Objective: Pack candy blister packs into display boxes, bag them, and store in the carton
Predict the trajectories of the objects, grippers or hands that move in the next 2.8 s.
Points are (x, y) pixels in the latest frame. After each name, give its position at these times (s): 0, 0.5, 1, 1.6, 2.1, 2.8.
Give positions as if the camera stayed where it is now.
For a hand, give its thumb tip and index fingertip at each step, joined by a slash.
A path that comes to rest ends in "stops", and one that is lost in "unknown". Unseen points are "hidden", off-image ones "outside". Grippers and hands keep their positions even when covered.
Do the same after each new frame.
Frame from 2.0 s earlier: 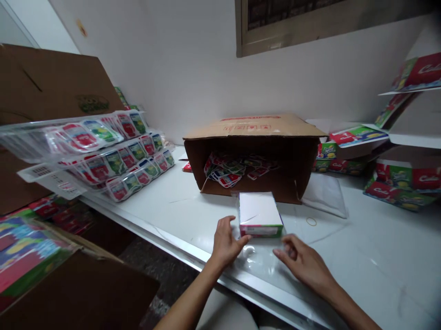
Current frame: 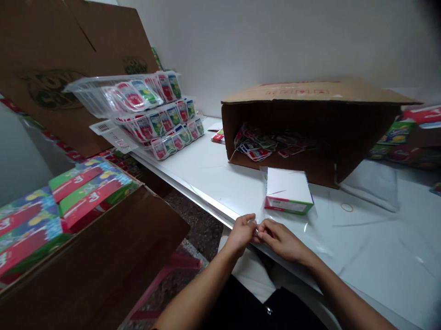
left hand: (258, 222)/(256, 215) (257, 218)/(254, 218) (257, 205)/(278, 211) (259, 213)/(259, 214) (261, 213)/(269, 206) (260, 204)/(267, 201)

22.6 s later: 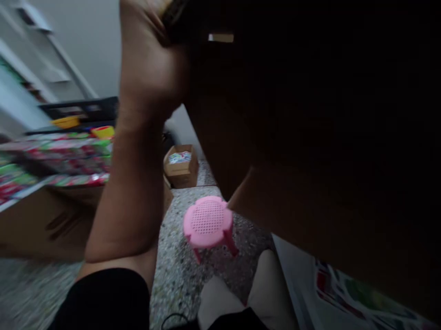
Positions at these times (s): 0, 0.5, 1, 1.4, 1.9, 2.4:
brown cardboard carton with red print: (310, 128) (216, 201) (223, 192) (229, 184) (231, 175) (231, 165)
left hand: outside/(224, 39) (168, 162)/(160, 167) unknown

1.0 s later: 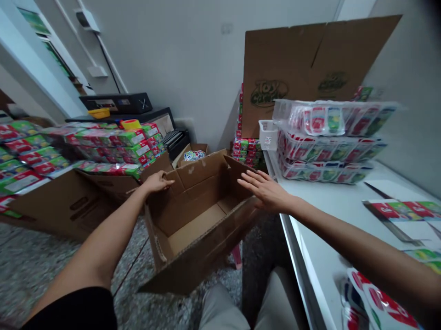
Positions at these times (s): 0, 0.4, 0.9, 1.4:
brown cardboard carton with red print: (207, 209) (214, 201) (218, 191) (221, 177)
right hand: (259, 205)/(244, 187) (244, 213)/(246, 206) (249, 191)/(253, 181) (276, 176)/(275, 176)

